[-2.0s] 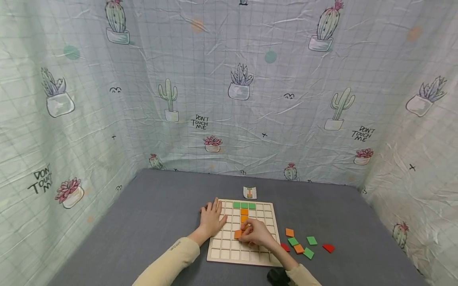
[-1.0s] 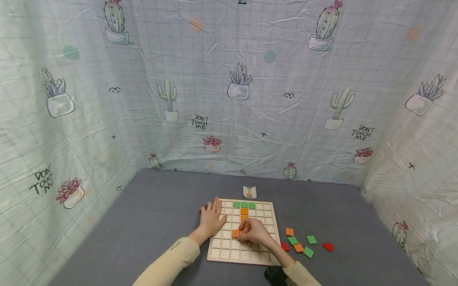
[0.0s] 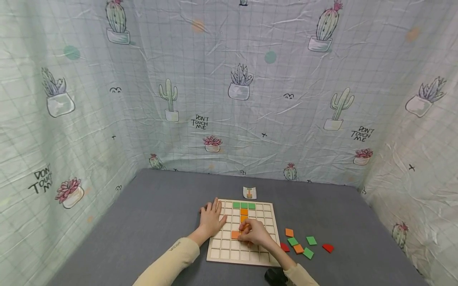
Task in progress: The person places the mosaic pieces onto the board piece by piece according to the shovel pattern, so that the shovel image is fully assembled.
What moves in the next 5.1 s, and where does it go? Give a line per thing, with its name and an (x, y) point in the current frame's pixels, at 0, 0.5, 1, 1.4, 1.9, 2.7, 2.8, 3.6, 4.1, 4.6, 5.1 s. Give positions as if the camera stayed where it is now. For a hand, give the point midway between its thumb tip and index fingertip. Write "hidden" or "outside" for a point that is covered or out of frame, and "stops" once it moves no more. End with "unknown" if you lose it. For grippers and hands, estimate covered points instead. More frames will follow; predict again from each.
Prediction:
right hand: (238, 236) (244, 236) (257, 235) (270, 234) (285, 233) (291, 237) stops

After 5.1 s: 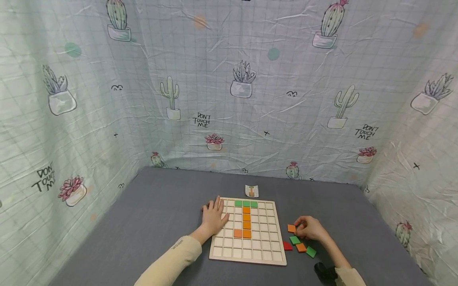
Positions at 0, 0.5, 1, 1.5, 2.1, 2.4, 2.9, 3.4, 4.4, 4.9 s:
orange square mosaic tile: (291, 229) (292, 227) (291, 228) (286, 231) (280, 233) (276, 235) (269, 237) (262, 241) (256, 242) (253, 241)
right hand: (294, 232) (295, 231) (293, 231) (288, 234) (281, 236) (277, 237) (270, 241) (264, 244) (257, 245) (254, 243)

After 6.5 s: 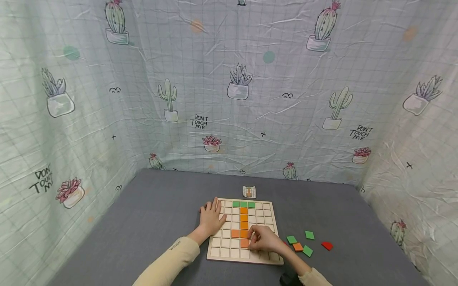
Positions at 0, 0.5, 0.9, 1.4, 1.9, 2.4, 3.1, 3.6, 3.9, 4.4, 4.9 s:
right hand: (248, 245) (256, 240) (264, 241) (281, 243) (290, 245) (294, 246) (296, 246) (299, 251) (300, 252) (299, 244) (298, 242)

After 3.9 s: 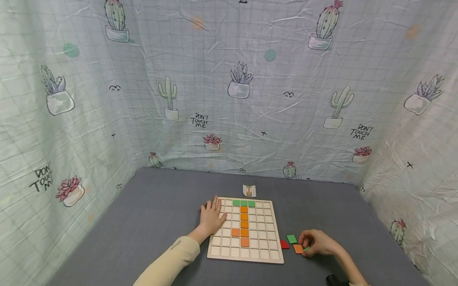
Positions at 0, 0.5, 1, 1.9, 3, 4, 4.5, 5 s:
orange square mosaic tile: (298, 249) (299, 240) (297, 239) (297, 239) (296, 235) (283, 238) (275, 239) (267, 239)
right hand: (300, 251) (299, 243) (298, 241) (298, 242) (297, 238) (284, 242) (276, 241) (267, 241)

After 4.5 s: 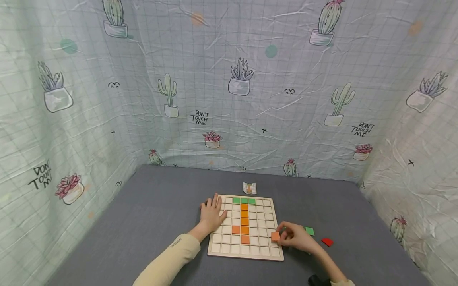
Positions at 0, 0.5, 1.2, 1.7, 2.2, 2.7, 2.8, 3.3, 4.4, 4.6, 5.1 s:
orange square mosaic tile: (276, 237) (268, 236) (258, 237) (256, 233) stops
right hand: (276, 239) (268, 239) (258, 241) (257, 237) (255, 233) (254, 233) (254, 234) (254, 234) (270, 229) (277, 229) (288, 228)

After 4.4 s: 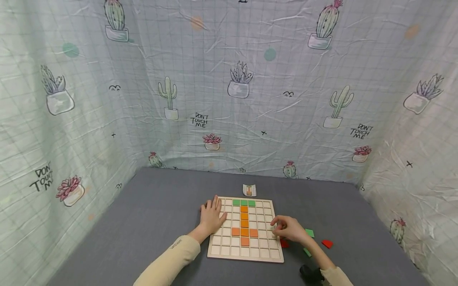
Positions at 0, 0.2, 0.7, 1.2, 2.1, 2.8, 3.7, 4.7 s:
green square mosaic tile: (290, 231) (290, 231) (290, 231) (290, 231) (291, 234) (290, 233) (284, 233) (262, 236)
right hand: (270, 230) (276, 230) (288, 230) (289, 232) (292, 237) (291, 237) (286, 236) (264, 240)

